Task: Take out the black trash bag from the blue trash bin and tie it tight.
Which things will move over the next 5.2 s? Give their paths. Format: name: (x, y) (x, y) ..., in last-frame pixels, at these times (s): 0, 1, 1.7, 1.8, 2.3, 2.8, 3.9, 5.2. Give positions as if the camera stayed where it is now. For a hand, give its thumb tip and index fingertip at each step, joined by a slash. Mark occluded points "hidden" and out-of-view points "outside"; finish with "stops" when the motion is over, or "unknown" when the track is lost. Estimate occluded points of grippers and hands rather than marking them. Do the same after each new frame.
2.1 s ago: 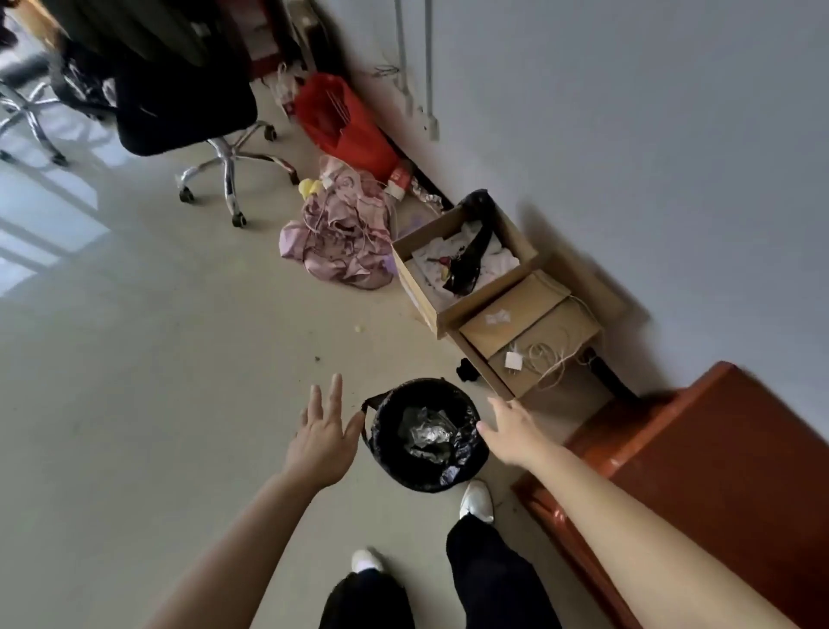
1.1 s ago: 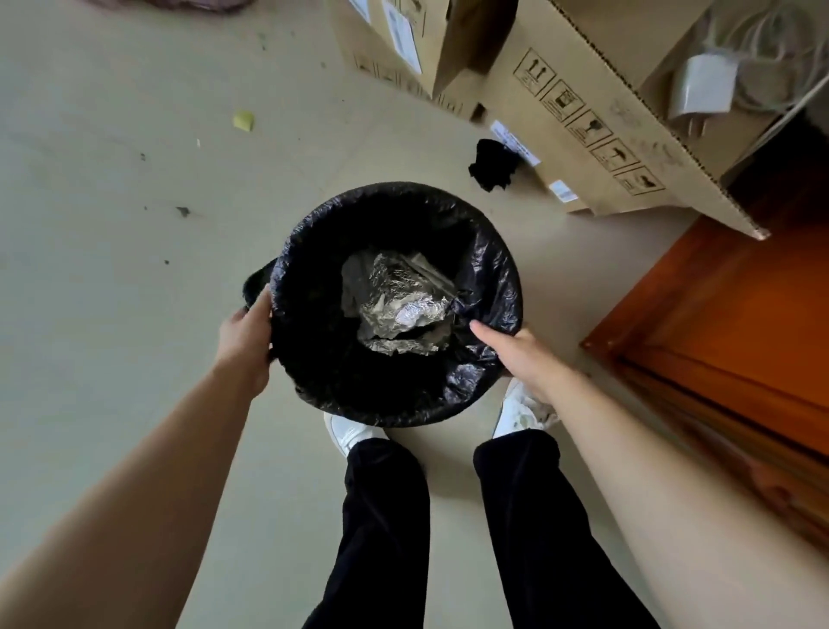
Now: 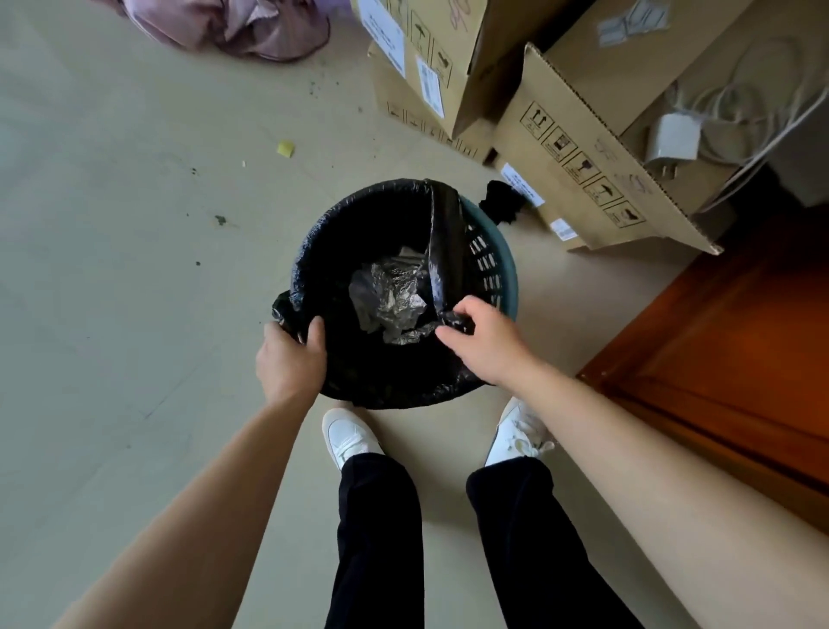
black trash bag with silvery scraps: (386, 298) (325, 411) hidden hidden hidden hidden hidden hidden
left hand: (312, 318)/(295, 336) (105, 412)/(117, 437) unknown
right hand: (439, 326)/(450, 324) (474, 311)/(490, 337) unknown

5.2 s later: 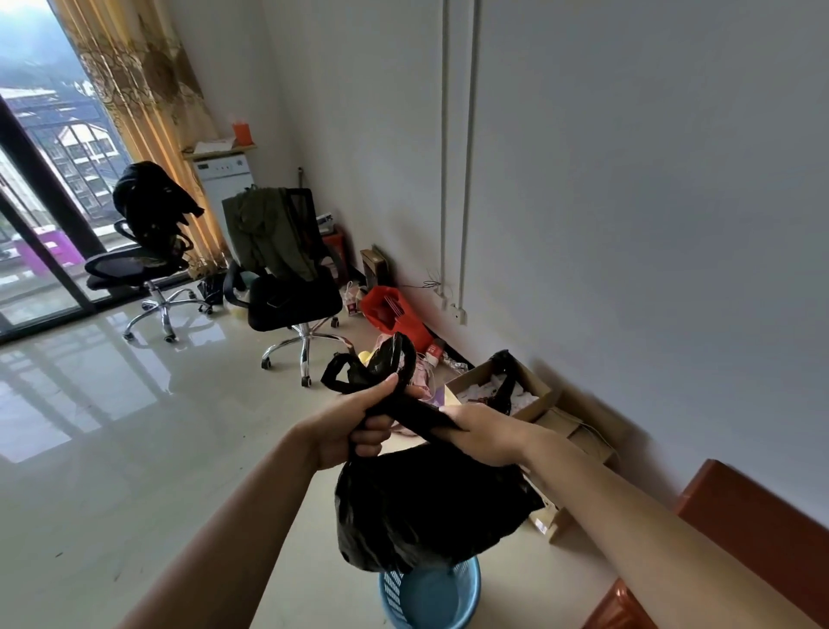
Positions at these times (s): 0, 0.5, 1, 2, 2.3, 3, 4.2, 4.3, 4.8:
black trash bag with silvery scraps: (427, 495) (400, 514) (379, 501) (411, 494) (397, 500) (426, 454) (373, 497) (381, 473) (415, 451)
left hand: (399, 378)/(425, 397) (402, 383)/(407, 430) (366, 400)/(380, 390) (338, 404)/(338, 403) (358, 402)/(359, 403) (280, 390)/(301, 407) (345, 391)/(326, 382) (336, 391)/(323, 383) (360, 416)/(372, 411)
right hand: (429, 429)/(433, 438) (420, 353)/(407, 355) (418, 439)/(409, 431) (411, 441)/(407, 451) (429, 376)/(403, 406) (500, 361)/(493, 374) (407, 422)/(407, 434) (419, 407)/(411, 414) (450, 383)/(439, 394)

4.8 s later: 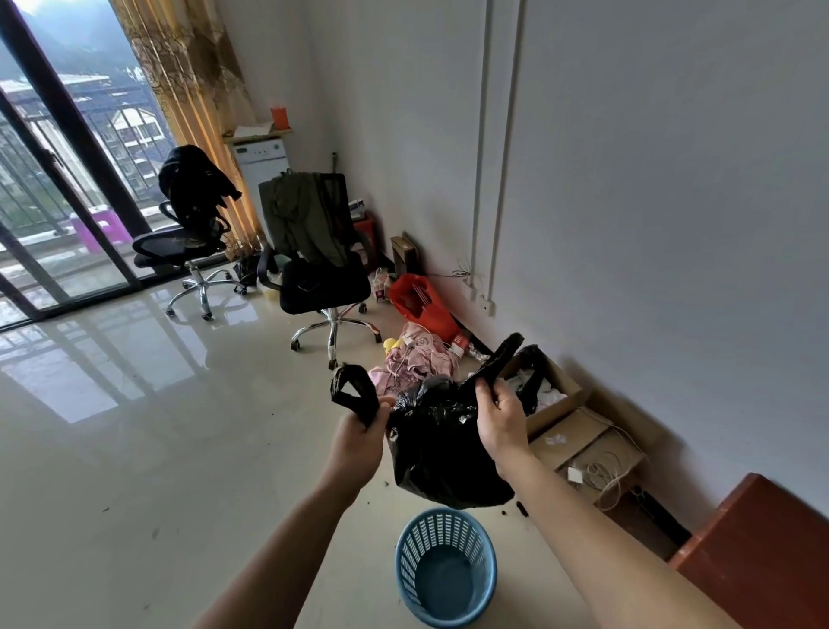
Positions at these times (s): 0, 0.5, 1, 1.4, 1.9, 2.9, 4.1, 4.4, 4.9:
black trash bag with silvery scraps: (440, 444) (433, 485) (417, 486) (431, 502) (402, 470) (410, 460) (431, 469) (437, 459) (398, 471)
left hand: (387, 404)/(398, 400) (409, 414)/(397, 394) (389, 391)/(394, 403) (384, 382)/(418, 392) (382, 394)/(397, 402) (361, 389)/(347, 389) (376, 399)/(352, 390) (374, 403)/(344, 403) (391, 389)/(366, 388)
right hand: (479, 377)/(467, 387) (437, 405)/(437, 413) (433, 397)/(422, 403) (431, 363)/(423, 370) (457, 373)/(441, 385) (399, 423)/(393, 400) (412, 419)/(412, 404) (416, 425)/(417, 407) (417, 394)/(415, 391)

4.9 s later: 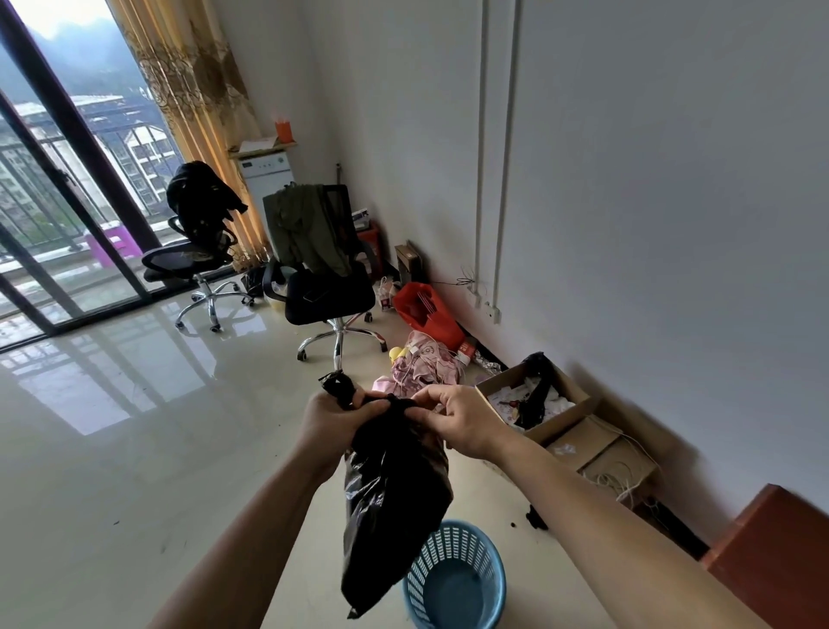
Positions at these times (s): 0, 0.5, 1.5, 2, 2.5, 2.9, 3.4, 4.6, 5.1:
black trash bag with silvery scraps: (392, 493) (432, 462) outside hidden hidden hidden hidden hidden hidden
left hand: (385, 407)/(358, 407) (355, 398)/(337, 400) (523, 552)/(514, 550) unknown
right hand: (412, 413)/(410, 408) (437, 397)/(438, 395) outside unknown

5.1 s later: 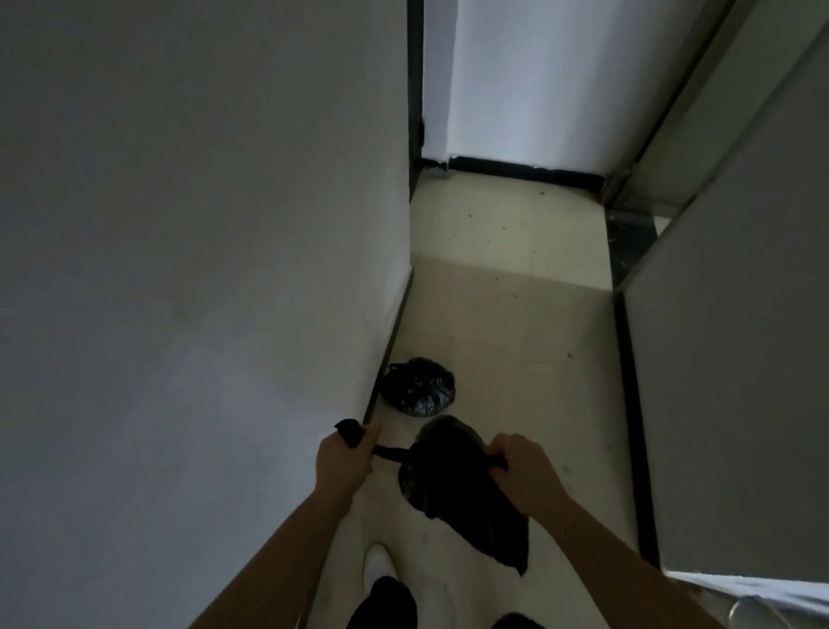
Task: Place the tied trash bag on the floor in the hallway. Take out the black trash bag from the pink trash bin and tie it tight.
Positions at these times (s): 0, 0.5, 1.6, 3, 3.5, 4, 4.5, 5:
black trash bag with silvery scraps: (460, 486) (421, 423) (452, 346) hidden hidden hidden hidden hidden
left hand: (377, 424)/(376, 448) (390, 413)/(389, 411) (484, 208)/(471, 176) unknown
right hand: (495, 467)/(495, 466) (443, 426)/(438, 425) (545, 232)/(561, 210) unknown

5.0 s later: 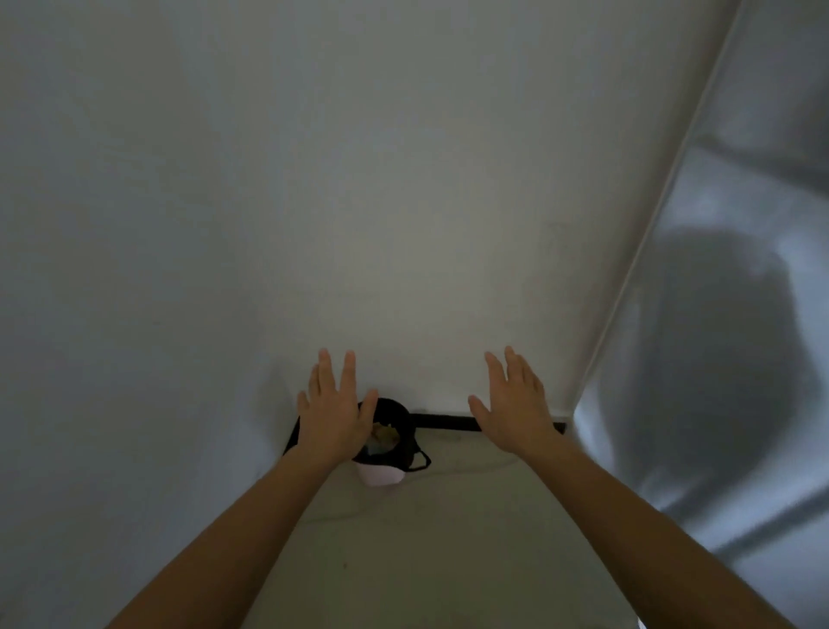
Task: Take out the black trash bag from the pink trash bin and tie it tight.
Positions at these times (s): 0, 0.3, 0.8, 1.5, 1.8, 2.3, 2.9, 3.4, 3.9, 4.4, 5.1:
black trash bag with colorful wrappers: (386, 434) (386, 434) (386, 434) (378, 436) (377, 434) (372, 445) (384, 438) (378, 422) (382, 411) (385, 431) (398, 446)
left hand: (374, 390)/(346, 350) (352, 351)/(327, 324) (338, 347)/(322, 353) (344, 421)/(356, 427) (340, 420)/(341, 425) (327, 429)/(332, 436) (377, 413)/(376, 411) (348, 412)/(346, 409) (367, 403)/(360, 407) (351, 415)/(347, 413) (378, 443)/(356, 451)
right hand: (473, 393)/(494, 350) (434, 340)/(445, 311) (404, 359)/(417, 348) (397, 436)/(400, 446) (407, 439)/(409, 440) (405, 443)/(411, 447) (405, 437)/(410, 439) (405, 407)/(412, 410) (402, 397)/(404, 404) (412, 416)/(413, 422) (418, 427)/(425, 425)

